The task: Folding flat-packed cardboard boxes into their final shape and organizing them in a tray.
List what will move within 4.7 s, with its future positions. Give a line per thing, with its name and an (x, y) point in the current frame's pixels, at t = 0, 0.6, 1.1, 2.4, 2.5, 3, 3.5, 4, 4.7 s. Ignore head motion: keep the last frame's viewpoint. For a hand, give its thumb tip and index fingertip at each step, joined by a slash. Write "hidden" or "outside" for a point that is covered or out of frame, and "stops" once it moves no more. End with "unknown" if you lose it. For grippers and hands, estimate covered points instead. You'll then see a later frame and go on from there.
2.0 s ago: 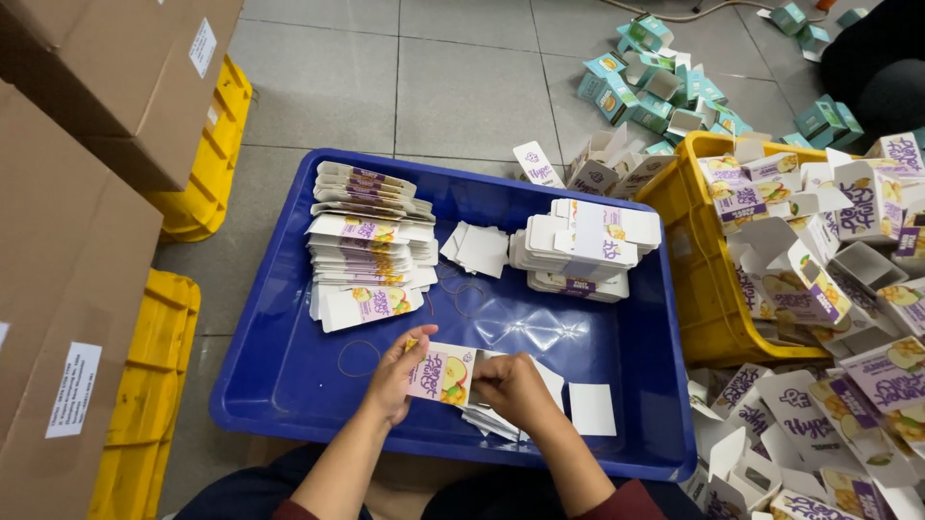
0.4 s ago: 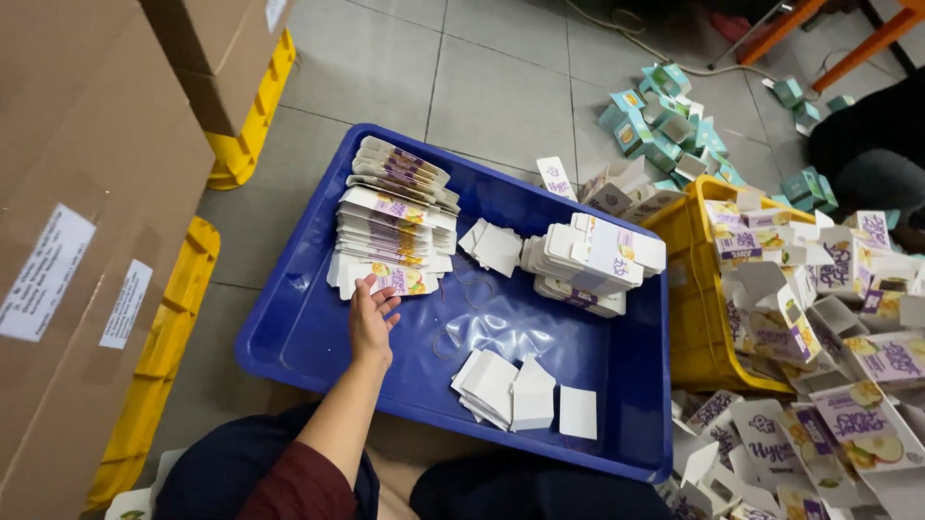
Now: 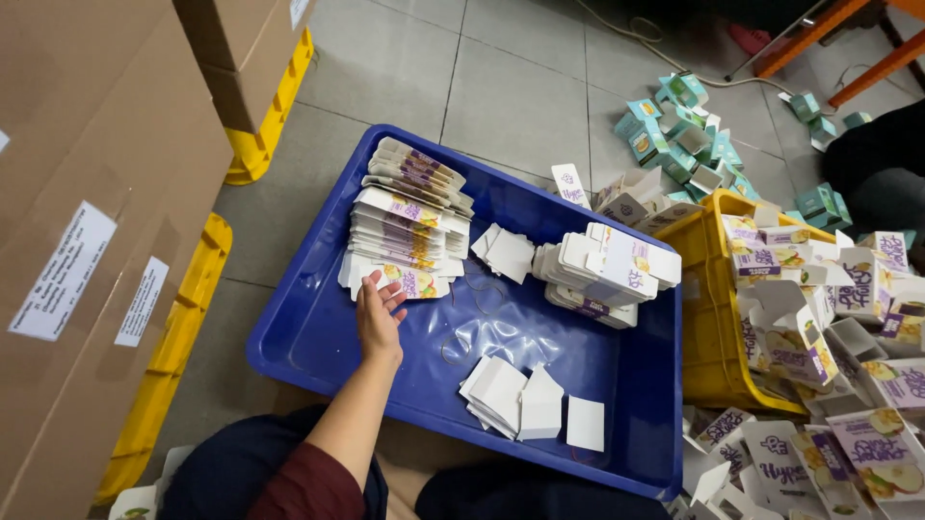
white and purple fruit-print carton: (397, 282) (394, 279) (494, 330) (481, 350) (484, 353) (488, 373) stops
left hand: (360, 277)/(377, 271) (349, 277)/(368, 266) (382, 281)/(382, 261) (476, 329)/(465, 285) (482, 332)/(482, 294) (494, 345)/(504, 324) (502, 353)/(509, 320) (501, 351)/(507, 308) (497, 346)/(513, 314)

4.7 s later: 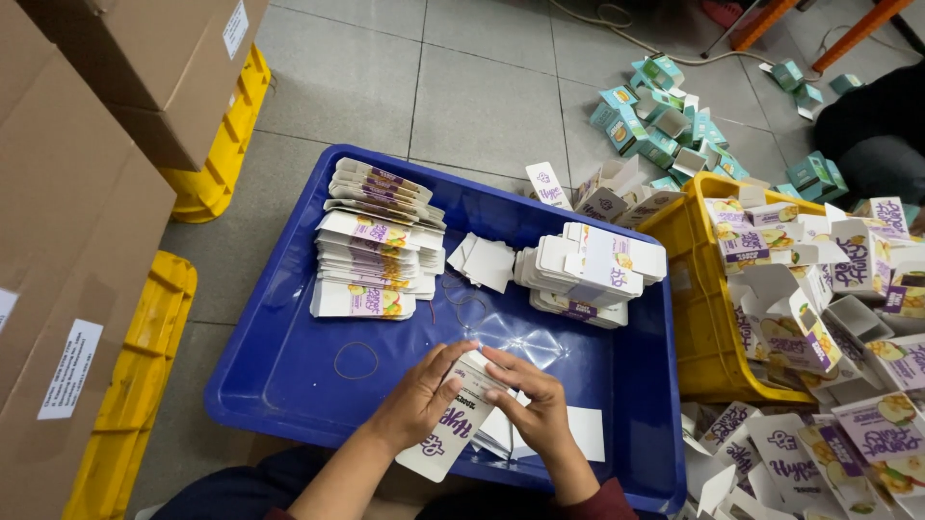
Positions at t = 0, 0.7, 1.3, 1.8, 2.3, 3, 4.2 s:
white and purple fruit-print carton: (460, 404) (465, 393) (433, 328) (433, 331) (474, 381) (456, 345) (451, 381)
white cardboard insert: (522, 438) (522, 438) (522, 438) (519, 413) (516, 367) (550, 341) (500, 370)
left hand: (461, 378)/(476, 342) (432, 351)/(453, 327) (427, 336)/(425, 324) (429, 336)/(425, 330) (467, 388)/(466, 372) (451, 374)/(431, 329) (460, 394)/(447, 354)
right hand: (486, 397)/(486, 370) (481, 397)/(476, 364) (533, 413)/(537, 369) (531, 421)/(530, 404) (502, 375)/(495, 354) (560, 352)/(549, 327) (483, 411)/(486, 384)

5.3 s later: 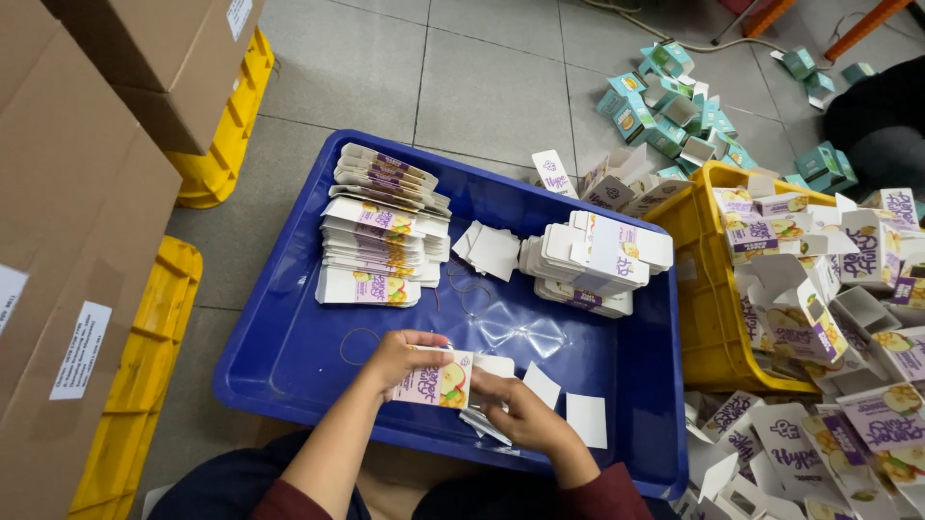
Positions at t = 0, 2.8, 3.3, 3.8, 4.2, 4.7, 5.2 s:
white and purple fruit-print carton: (369, 287) (355, 296) (361, 282) (447, 313) (464, 334) (478, 326) (472, 329)
left hand: (445, 361)/(443, 345) (375, 350)/(362, 311) (372, 313)/(366, 295) (403, 341)/(393, 307) (428, 353)/(429, 331) (441, 345)/(452, 341) (442, 349)/(440, 313)

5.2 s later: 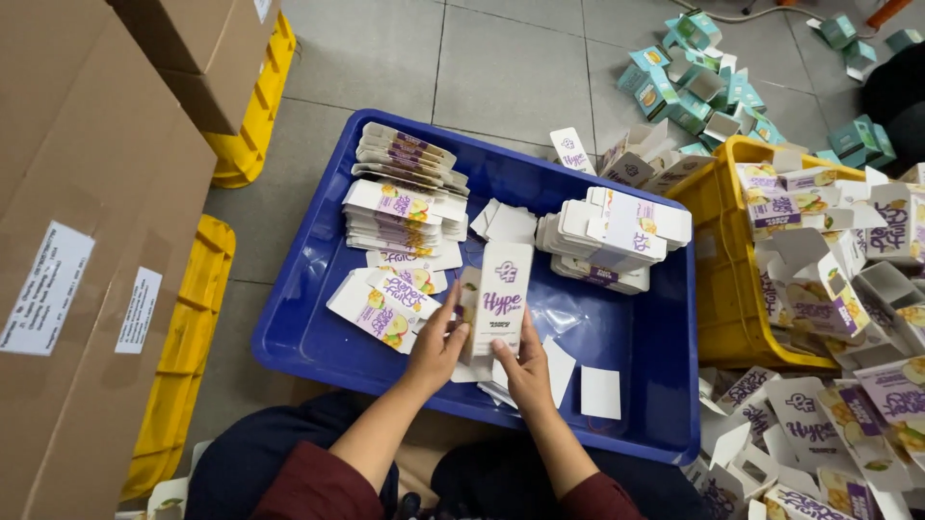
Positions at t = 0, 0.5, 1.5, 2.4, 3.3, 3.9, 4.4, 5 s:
white and purple fruit-print carton: (494, 308) (476, 315) (479, 333) (489, 331) (476, 327) (482, 337) stops
left hand: (464, 327)/(463, 292) (459, 330)/(455, 286) (467, 327)/(431, 271) (481, 341)/(472, 291) (445, 338)/(461, 296) (450, 341)/(473, 305) (451, 344)/(475, 305) (458, 344)/(480, 307)
right hand: (494, 344)/(522, 305) (522, 359)/(525, 307) (504, 343)/(521, 307) (497, 354)/(521, 316) (555, 350)/(562, 327) (532, 345)/(528, 325) (532, 354)/(529, 313) (518, 345)/(530, 307)

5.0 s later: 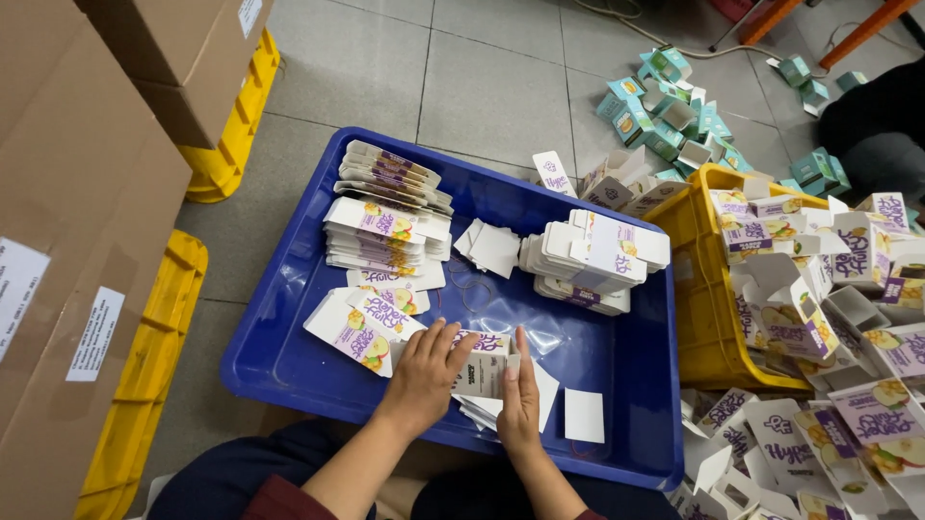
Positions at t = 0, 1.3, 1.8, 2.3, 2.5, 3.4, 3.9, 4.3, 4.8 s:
white and purple fruit-print carton: (477, 364) (469, 359) (520, 318) (433, 327) (434, 333) (459, 378) (453, 368) (430, 324) (427, 342)
white cardboard insert: (545, 394) (545, 394) (545, 394) (545, 394) (537, 410) (530, 358) (511, 357) (525, 345) (512, 359)
left hand: (447, 369)/(471, 332) (450, 381)/(462, 323) (480, 385)/(406, 291) (457, 353)/(434, 317) (452, 353)/(435, 320) (450, 387)/(461, 364) (452, 389)/(457, 357) (452, 366)/(425, 314) (412, 354)/(426, 315)
right hand: (508, 371)/(520, 332) (476, 398)/(504, 332) (543, 351)/(525, 331) (540, 392)/(544, 347) (532, 405)/(532, 371) (545, 349)/(540, 340) (492, 366)/(492, 335) (503, 375)/(519, 328) (500, 389)/(507, 360)

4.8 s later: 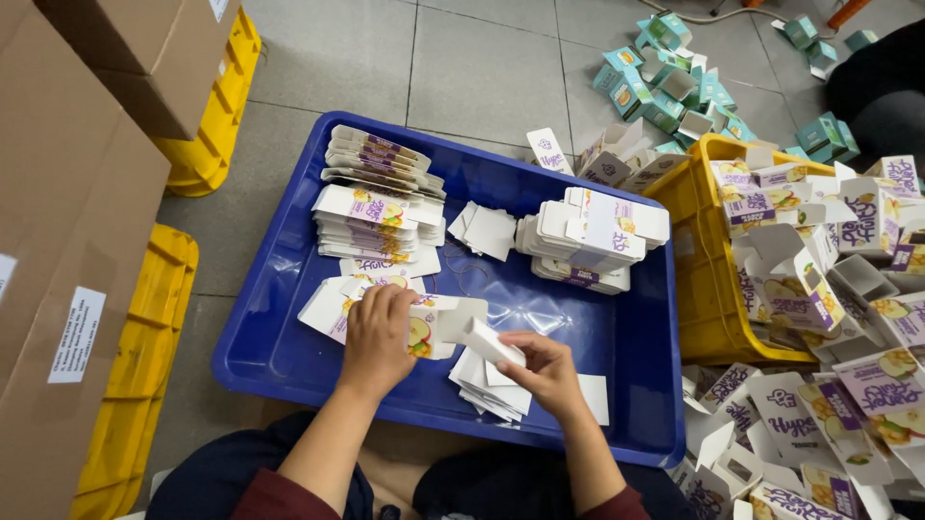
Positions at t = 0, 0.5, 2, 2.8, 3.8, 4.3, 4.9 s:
white and purple fruit-print carton: (419, 326) (439, 353) (447, 370) (461, 369) hidden hidden hidden
white and purple fruit-print carton: (347, 311) (347, 311) (347, 311) (347, 311) (367, 318) stops
white cardboard insert: (491, 344) (475, 366) hidden hidden hidden hidden hidden
left hand: (405, 339)/(416, 299) (428, 367)/(451, 324) (468, 397)/(452, 350) (458, 407)/(466, 340) (390, 335)/(358, 280) (385, 346)/(358, 303) (386, 352)/(356, 316)
right hand: (495, 370)/(501, 341) (468, 375)/(472, 351) (479, 380)/(471, 371) (479, 382)/(472, 378) (838, 381)/(853, 386) unknown

